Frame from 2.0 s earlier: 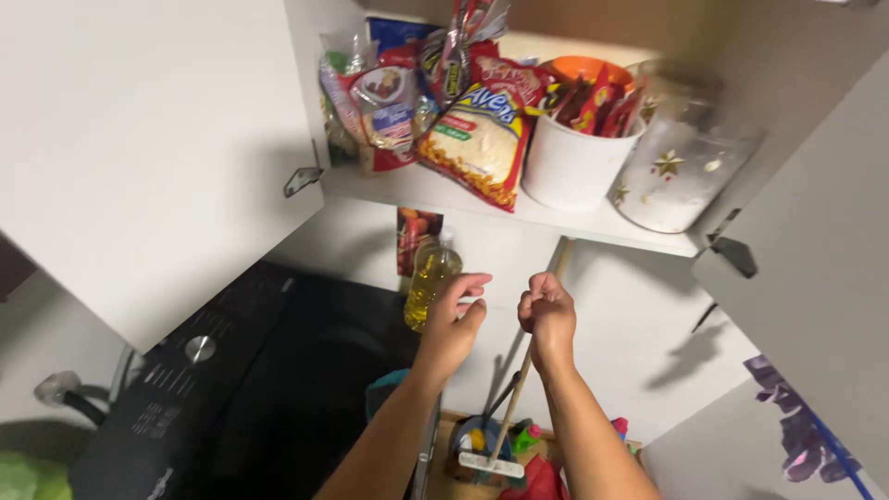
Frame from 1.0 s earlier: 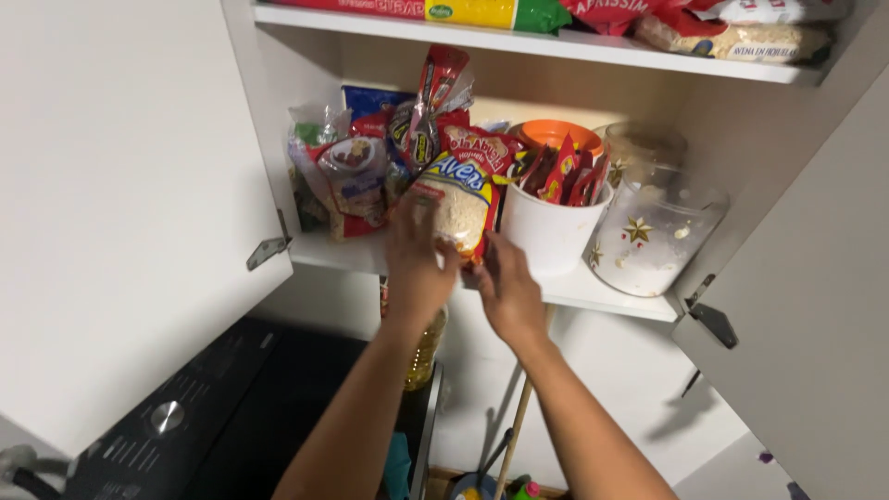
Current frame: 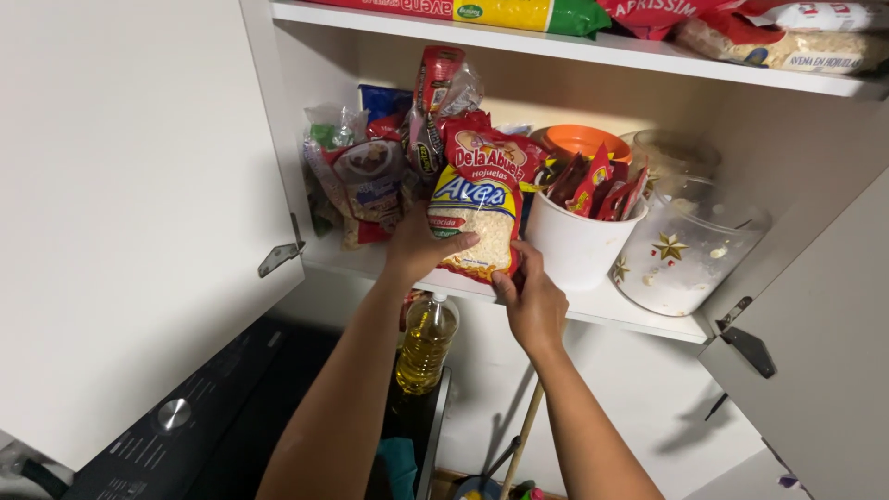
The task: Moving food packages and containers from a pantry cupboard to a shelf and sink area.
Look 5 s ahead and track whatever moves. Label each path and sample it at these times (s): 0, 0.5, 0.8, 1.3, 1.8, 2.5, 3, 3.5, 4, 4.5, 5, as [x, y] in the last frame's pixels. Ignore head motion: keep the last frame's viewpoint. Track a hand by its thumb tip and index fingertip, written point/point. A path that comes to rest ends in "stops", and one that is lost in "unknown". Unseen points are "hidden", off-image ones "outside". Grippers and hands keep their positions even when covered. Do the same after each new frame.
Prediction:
large red and yellow oat bag: [479, 199] [478, 194] [460, 189] [405, 221] [396, 275] [368, 403] outside outside hidden hidden hidden
clear, red and black packet: [436, 114] [436, 114] [436, 114] [436, 114] [503, 267] [427, 389] [298, 490] outside outside hidden outside
left hand: [481, 237]/[442, 209] [471, 246]/[430, 207] [460, 249]/[409, 221] [422, 278]/[370, 264] [420, 337]/[366, 320] [394, 479]/[331, 431] outside unknown
right hand: [496, 273]/[514, 243] [484, 280]/[513, 241] [487, 281]/[523, 236] [486, 289]/[504, 248] [472, 280]/[513, 231] [386, 351]/[409, 333] [283, 399]/[290, 358] outside unknown

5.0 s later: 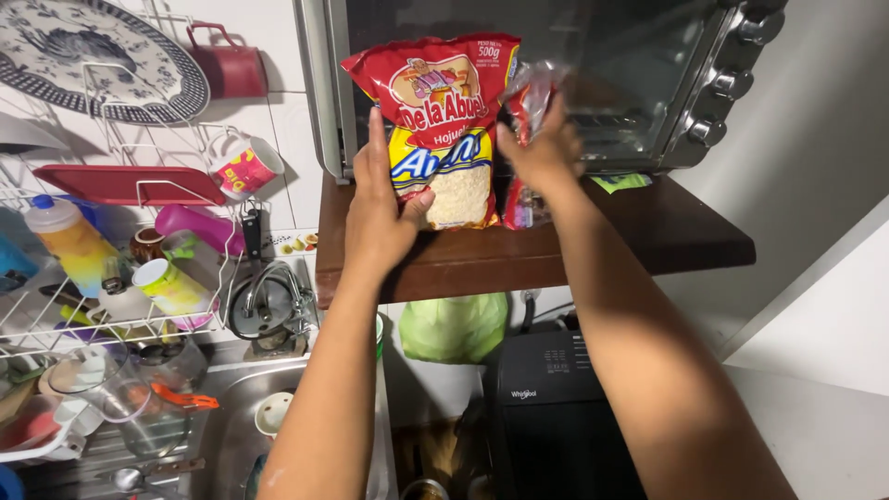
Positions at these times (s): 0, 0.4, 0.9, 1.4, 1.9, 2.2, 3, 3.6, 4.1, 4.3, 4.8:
large red and yellow oat bag: [438, 132] [439, 122] [419, 136] stops
small red and clear oat bag: outside outside outside outside outside outside outside [729, 275] [608, 167] [598, 174] [597, 164]
left hand: [435, 195]/[372, 110] [445, 186]/[463, 150] [529, 233]/[555, 181] outside outside outside outside [763, 339]/[674, 232] [566, 277]/[558, 221] [571, 284]/[568, 231] outside
right hand: [497, 129]/[559, 97] [551, 172]/[563, 140] [635, 223]/[664, 184] outside outside outside outside [737, 346]/[807, 303] [620, 201]/[644, 176] [609, 200]/[638, 175] outside

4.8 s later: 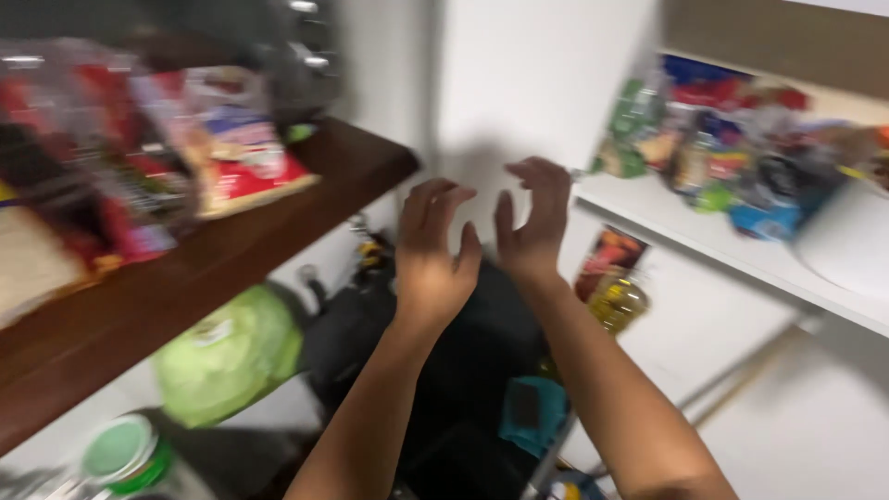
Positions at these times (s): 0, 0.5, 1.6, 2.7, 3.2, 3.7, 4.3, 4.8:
blue pasta bag with rainbow label: [708, 153] [708, 153] [702, 144] [429, 283] [299, 278] [304, 99] [303, 111] [315, 107]
left hand: [461, 219]/[474, 190] [635, 236]/[630, 215] [680, 174]/[669, 133] [456, 328]/[413, 279] [283, 290]/[283, 288] [277, 219]/[263, 208] [279, 211]/[257, 203] [281, 208]/[272, 164]
right hand: [507, 193]/[506, 169] [698, 222]/[706, 194] [679, 218]/[695, 209] [424, 262]/[444, 247] [329, 276]/[353, 216] [344, 107]/[374, 83] [304, 125]/[362, 89] [311, 180]/[321, 141]

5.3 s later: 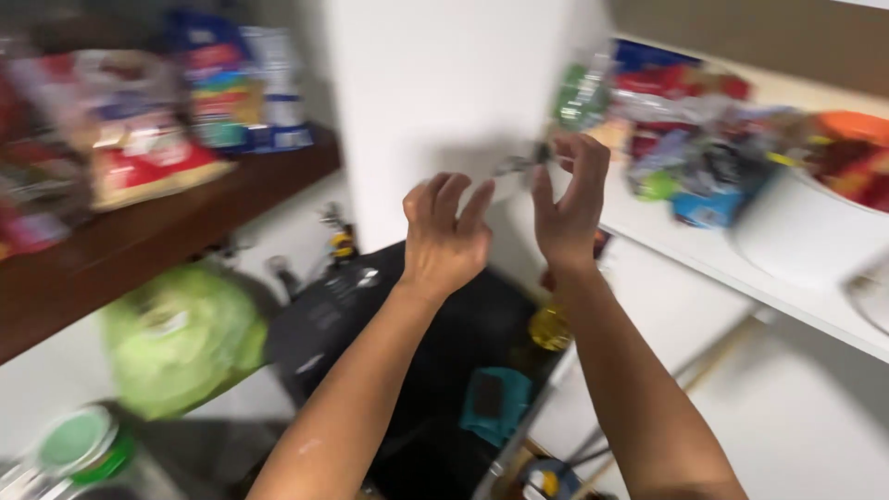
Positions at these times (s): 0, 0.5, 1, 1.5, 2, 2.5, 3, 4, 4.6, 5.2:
clear and green bean bag: [660, 167] [660, 167] [678, 167] [663, 171] [654, 172] [561, 209] [542, 252] [176, 266] outside outside
blue and clear Estio bag: [713, 178] [713, 178] [713, 178] [728, 179] [728, 173] [710, 156] [630, 193] [323, 253] [262, 182] [228, 128]
left hand: [468, 214]/[490, 186] [660, 220]/[676, 204] [680, 177]/[694, 172] [670, 167]/[657, 149] [666, 141]/[665, 106] [576, 166]/[545, 135] [609, 241]/[587, 201] [238, 222]/[187, 181] [51, 240]/outside [85, 207]/[29, 154]
right hand: [540, 168]/[558, 141] [676, 234]/[681, 226] [685, 227]/[707, 203] [684, 201]/[732, 192] [690, 208]/[730, 189] [724, 192]/[750, 162] [678, 249]/[690, 188] [276, 259]/[295, 214] [191, 197]/[214, 175] [188, 117]/[223, 89]

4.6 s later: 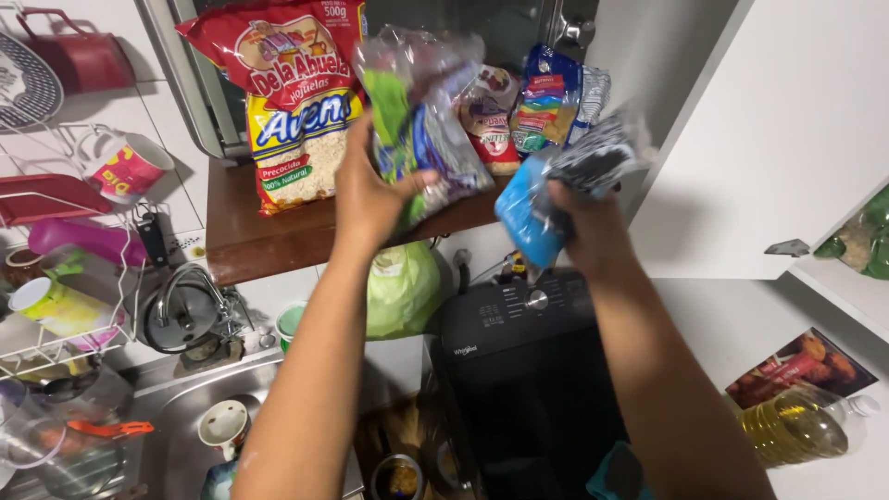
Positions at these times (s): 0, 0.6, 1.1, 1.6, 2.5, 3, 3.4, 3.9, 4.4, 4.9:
clear and green bean bag: [421, 132] [407, 109] [397, 136] stops
blue and clear Estio bag: [569, 181] [547, 130] [485, 124] [478, 124] stops
left hand: [442, 174]/[381, 104] [447, 158]/[434, 111] [436, 158]/[432, 123] [443, 156]/[434, 103] [501, 234]/[506, 204] [810, 324]/[860, 295] outside outside outside outside
right hand: [532, 175]/[549, 163] [538, 113]/[571, 97] [486, 108]/[539, 70] [444, 143]/[449, 91] [523, 233]/[527, 208] outside outside outside outside outside

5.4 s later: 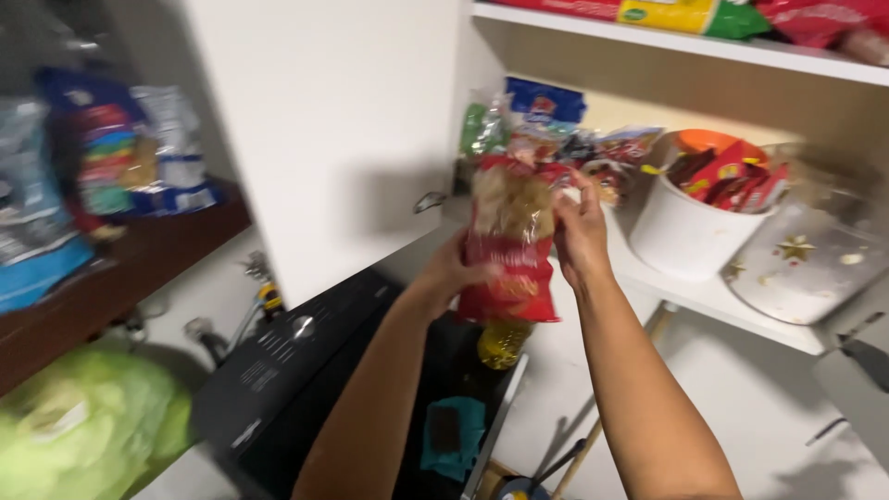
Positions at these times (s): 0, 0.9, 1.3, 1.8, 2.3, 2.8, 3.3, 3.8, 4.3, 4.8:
red macaroni bag: [511, 239] [189, 247] [19, 219] [79, 179] [23, 190] [13, 189] [13, 189] hidden hidden hidden
left hand: [510, 275]/[496, 229] [236, 325]/[170, 246] [126, 297]/[6, 245] [75, 271]/outside [68, 277]/[1, 250] [301, 275]/[301, 239] [580, 295]/[588, 257] [566, 273]/[569, 243] [550, 228]/[557, 213] [556, 220]/[563, 203]
right hand: [556, 194]/[567, 175] [206, 235]/[256, 184] [18, 297]/[75, 172] [93, 219]/[117, 136] [82, 237]/[121, 182] [344, 239]/[346, 224] [666, 291]/[690, 261] [618, 284]/[630, 256] [580, 241]/[610, 218] [601, 197]/[622, 210]

